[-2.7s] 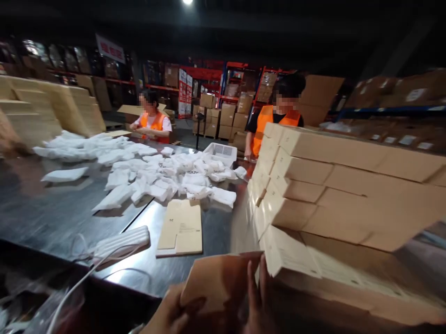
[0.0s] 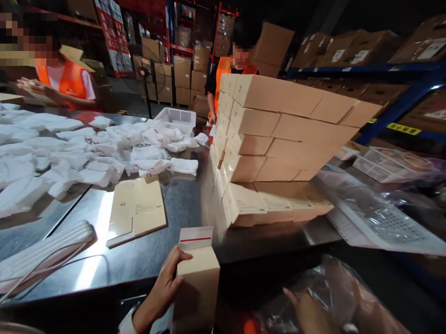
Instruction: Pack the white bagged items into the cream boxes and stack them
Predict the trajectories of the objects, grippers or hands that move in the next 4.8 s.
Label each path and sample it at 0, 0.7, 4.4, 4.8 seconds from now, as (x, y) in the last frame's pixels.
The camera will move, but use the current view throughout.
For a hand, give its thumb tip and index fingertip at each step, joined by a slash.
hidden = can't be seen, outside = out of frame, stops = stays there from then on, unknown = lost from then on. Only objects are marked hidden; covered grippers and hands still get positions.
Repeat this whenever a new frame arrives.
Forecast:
cream cardboard box: (197, 283) (183, 283) hidden hidden
cream cardboard box: (137, 210) (137, 210) (182, 231) (185, 249)
left hand: (184, 272)/(191, 260) (174, 271)/(176, 255) (165, 245)/(168, 228) (166, 239)/(169, 225)
right hand: (286, 269)/(287, 275) (190, 286)/(190, 256) unknown

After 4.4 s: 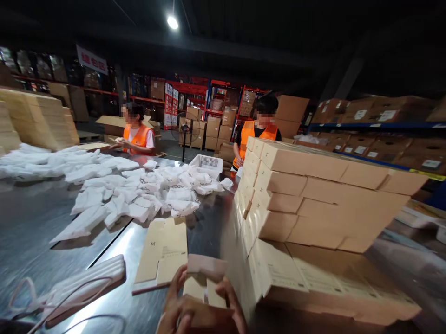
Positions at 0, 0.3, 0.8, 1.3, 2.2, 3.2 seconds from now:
cream cardboard box: (204, 292) (207, 319) outside outside (213, 324) (210, 308)
left hand: (188, 308)/(190, 285) (190, 298)/(191, 281) (206, 317)/(205, 292) outside/(209, 311) (200, 296)/(202, 307) (205, 333)/(214, 330)

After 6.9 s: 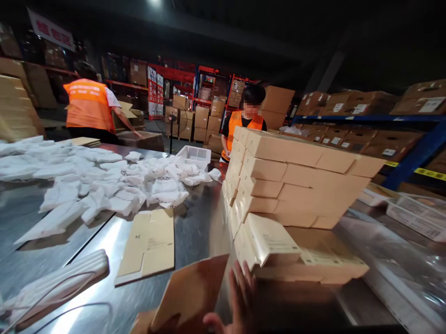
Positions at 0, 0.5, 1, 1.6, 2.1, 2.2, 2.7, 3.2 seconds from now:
cream cardboard box: hidden (193, 308) (202, 312) (208, 329) outside outside outside (191, 321)
right hand: (207, 313)/(225, 271) (213, 288)/(219, 265) (201, 279)/(190, 270) (236, 275)/(230, 280) outside (247, 323)/(247, 308) (206, 327)/(206, 283) (198, 330)/(200, 321)

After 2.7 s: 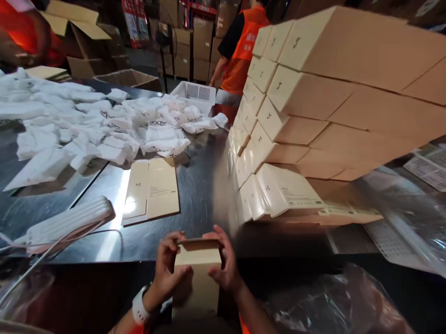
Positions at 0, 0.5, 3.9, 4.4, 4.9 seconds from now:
cream cardboard box: (152, 189) (152, 189) hidden (175, 223) (202, 232)
left hand: (186, 261)/(180, 251) (194, 262)/(201, 259) unknown
right hand: (214, 266)/(214, 229) (206, 269)/(208, 260) (239, 197)/(236, 199) (207, 250)/(222, 211) (212, 236)/(211, 220)

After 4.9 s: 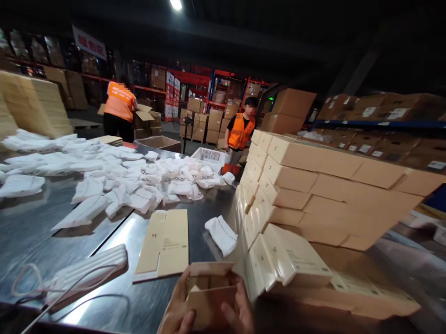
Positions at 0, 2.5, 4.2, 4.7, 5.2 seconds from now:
cream cardboard box: (210, 297) (206, 317) outside (214, 331) (206, 303)
left hand: (194, 307)/(199, 291) (205, 316)/(211, 295) unknown
right hand: (222, 301)/(220, 282) (205, 323)/(193, 319) outside unknown

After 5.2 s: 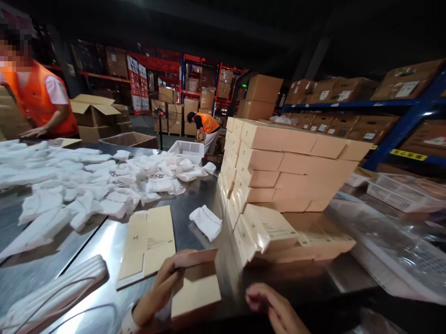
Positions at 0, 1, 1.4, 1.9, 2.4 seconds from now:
left hand: (182, 265)/(188, 256) (182, 275)/(184, 274) (197, 322)/(194, 296) (198, 313)/(203, 295) (190, 305)/(200, 292)
right hand: (256, 300)/(247, 292) (214, 279)/(206, 262) (201, 319)/(203, 298) (202, 313)/(204, 302) (203, 308)/(199, 302)

